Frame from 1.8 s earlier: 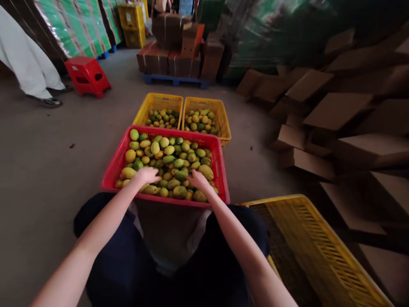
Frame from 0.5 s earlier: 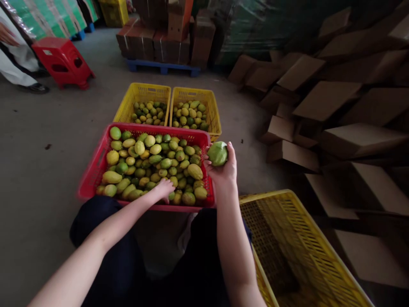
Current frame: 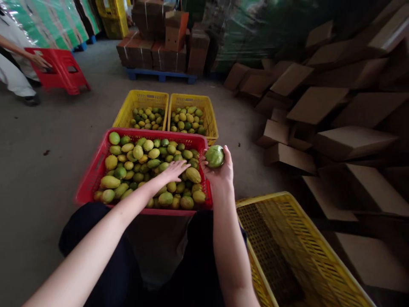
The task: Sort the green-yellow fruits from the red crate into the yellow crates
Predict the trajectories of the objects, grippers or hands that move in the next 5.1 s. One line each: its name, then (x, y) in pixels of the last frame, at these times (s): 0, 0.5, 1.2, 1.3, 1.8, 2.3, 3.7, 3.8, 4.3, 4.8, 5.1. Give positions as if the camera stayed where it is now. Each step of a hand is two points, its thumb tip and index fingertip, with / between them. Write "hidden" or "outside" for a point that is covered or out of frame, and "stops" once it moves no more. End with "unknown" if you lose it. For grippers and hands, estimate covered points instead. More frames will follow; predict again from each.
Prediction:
green lemon: (215, 156) (206, 153) (172, 158) (170, 162) (173, 162) (175, 162) (171, 156) (173, 157) (163, 160) (154, 160) (148, 159)
large yellow lemon: (193, 175) (179, 171) (143, 160) (141, 166) (147, 165) (148, 163) (141, 164) (141, 164) (146, 175) (147, 173) (152, 168)
right hand: (223, 145)/(213, 148) (217, 146)/(207, 146) (163, 168)/(174, 148) (162, 169)/(171, 151) (164, 168)/(174, 153) (177, 152)/(177, 154) (163, 164)/(179, 151) (171, 157)/(178, 152) (161, 159)/(163, 152) (140, 178)/(153, 160) (156, 167)/(162, 159)

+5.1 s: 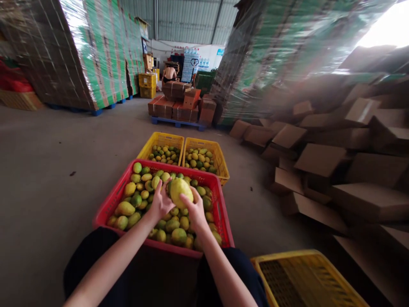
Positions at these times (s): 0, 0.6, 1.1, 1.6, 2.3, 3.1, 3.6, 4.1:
large yellow lemon: (181, 193) (195, 192) (192, 196) (192, 197) (192, 198) (191, 195) (190, 196) (193, 187)
left hand: (163, 179)/(171, 178) (160, 177)/(167, 180) (162, 178)/(167, 181) (164, 179)/(167, 181) (162, 181)/(167, 182) (162, 184)/(171, 182) (163, 187)/(173, 187) (171, 195)/(165, 179)
right hand: (180, 194)/(184, 188) (203, 183)/(195, 184) (197, 185)/(191, 187) (198, 185)/(193, 186) (193, 187)/(192, 189) (195, 187)/(190, 186) (195, 189)/(187, 191) (186, 195)/(198, 183)

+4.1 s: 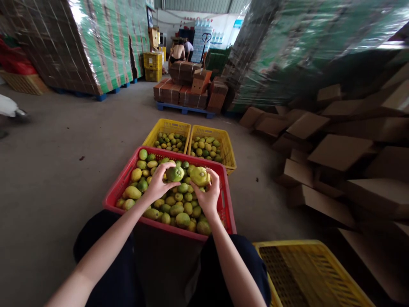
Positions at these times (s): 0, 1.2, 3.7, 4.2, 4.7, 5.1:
large yellow lemon: (199, 177) (199, 184) (215, 145) stops
oblong yellow lemon: hidden hidden (160, 169) (162, 167) (189, 166) (252, 182)
left hand: (178, 183)/(172, 167) (170, 171)/(179, 170) (157, 195)/(159, 193) (154, 191)/(154, 189) (167, 193)/(166, 190) (194, 198)/(199, 194)
right hand: (192, 184)/(205, 172) (205, 176)/(198, 175) (193, 197)/(197, 193) (160, 177)/(154, 169) (194, 158)/(187, 162) (265, 173)/(254, 177)

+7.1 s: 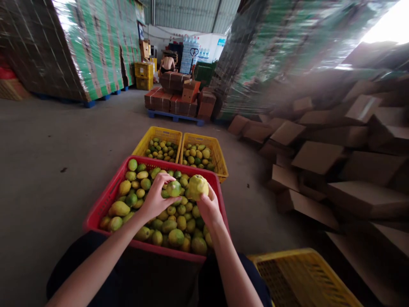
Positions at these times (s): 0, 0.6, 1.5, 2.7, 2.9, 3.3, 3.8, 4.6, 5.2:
oblong yellow lemon: (197, 188) (186, 193) (187, 201) (188, 190) (186, 189) (191, 196) (194, 195) (198, 196) (193, 196)
small yellow-green lemon: (173, 188) (166, 192) (173, 200) (170, 189) (171, 187) (164, 188) (161, 190) (165, 192) (162, 189)
left hand: (182, 195)/(175, 182) (173, 200)/(170, 187) (173, 189)/(172, 194) (175, 201)/(169, 183) (169, 183)/(171, 180) (166, 180)/(168, 184) (162, 177)/(165, 181) (165, 179)/(168, 184) (161, 176)/(166, 181)
right hand: (200, 192)/(199, 182) (182, 200)/(189, 186) (193, 189)/(187, 190) (182, 198)/(195, 186) (186, 191)/(188, 183) (192, 183)/(189, 188) (197, 183)/(192, 186) (200, 182)/(197, 186) (194, 183)/(192, 187)

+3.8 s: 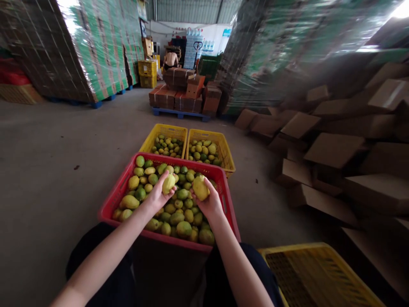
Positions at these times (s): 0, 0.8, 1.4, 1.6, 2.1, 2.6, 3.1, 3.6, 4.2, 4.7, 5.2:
oblong yellow lemon: (201, 188) (204, 188) (199, 188) (201, 188) (203, 187) (200, 188) (199, 186) (201, 179) (202, 180) (206, 189) (189, 212)
small yellow-green lemon: (169, 183) (172, 185) (169, 183) (170, 183) (169, 181) (170, 178) (174, 178) (176, 175) (177, 180) hidden hidden
left hand: (169, 171)/(172, 175) (171, 173)/(175, 178) (168, 171)/(173, 175) (167, 174)/(174, 176) (168, 171)/(170, 174) (165, 172)/(177, 177) (170, 171)/(175, 178) (178, 175)/(171, 172) (180, 181)/(175, 177) unknown
right hand: (203, 176)/(198, 180) (207, 176)/(203, 180) (200, 177)/(198, 181) (205, 176)/(199, 181) (207, 175)/(205, 180) (203, 178)/(200, 181) (203, 179)/(199, 182) (203, 177)/(205, 176) (200, 181)/(208, 175) (206, 178)/(204, 183) (185, 207)/(188, 204)

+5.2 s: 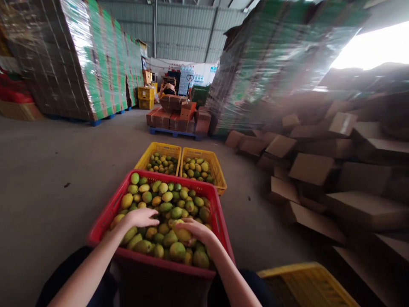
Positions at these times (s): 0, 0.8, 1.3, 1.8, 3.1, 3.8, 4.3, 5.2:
green lemon with pale patch: hidden (187, 208) (181, 206) (208, 205) (197, 194) (192, 200) (191, 200) (188, 200)
pale yellow-green lemon: hidden hidden hidden (143, 246) (161, 187) (175, 195) (170, 201) (171, 201)
left hand: (161, 223)/(161, 217) (153, 227)/(151, 219) (151, 221)/(149, 214) (162, 247)/(155, 241) (168, 195)/(158, 180) (172, 199)/(174, 190) (176, 197)/(173, 191) (168, 195)/(172, 194)
right hand: (178, 226)/(181, 222) (178, 223)/(177, 210) (181, 198)/(179, 203) (211, 196)/(205, 197) (188, 198)/(201, 187) (184, 205)/(195, 197) (183, 207)/(195, 197) (191, 191)/(187, 194)

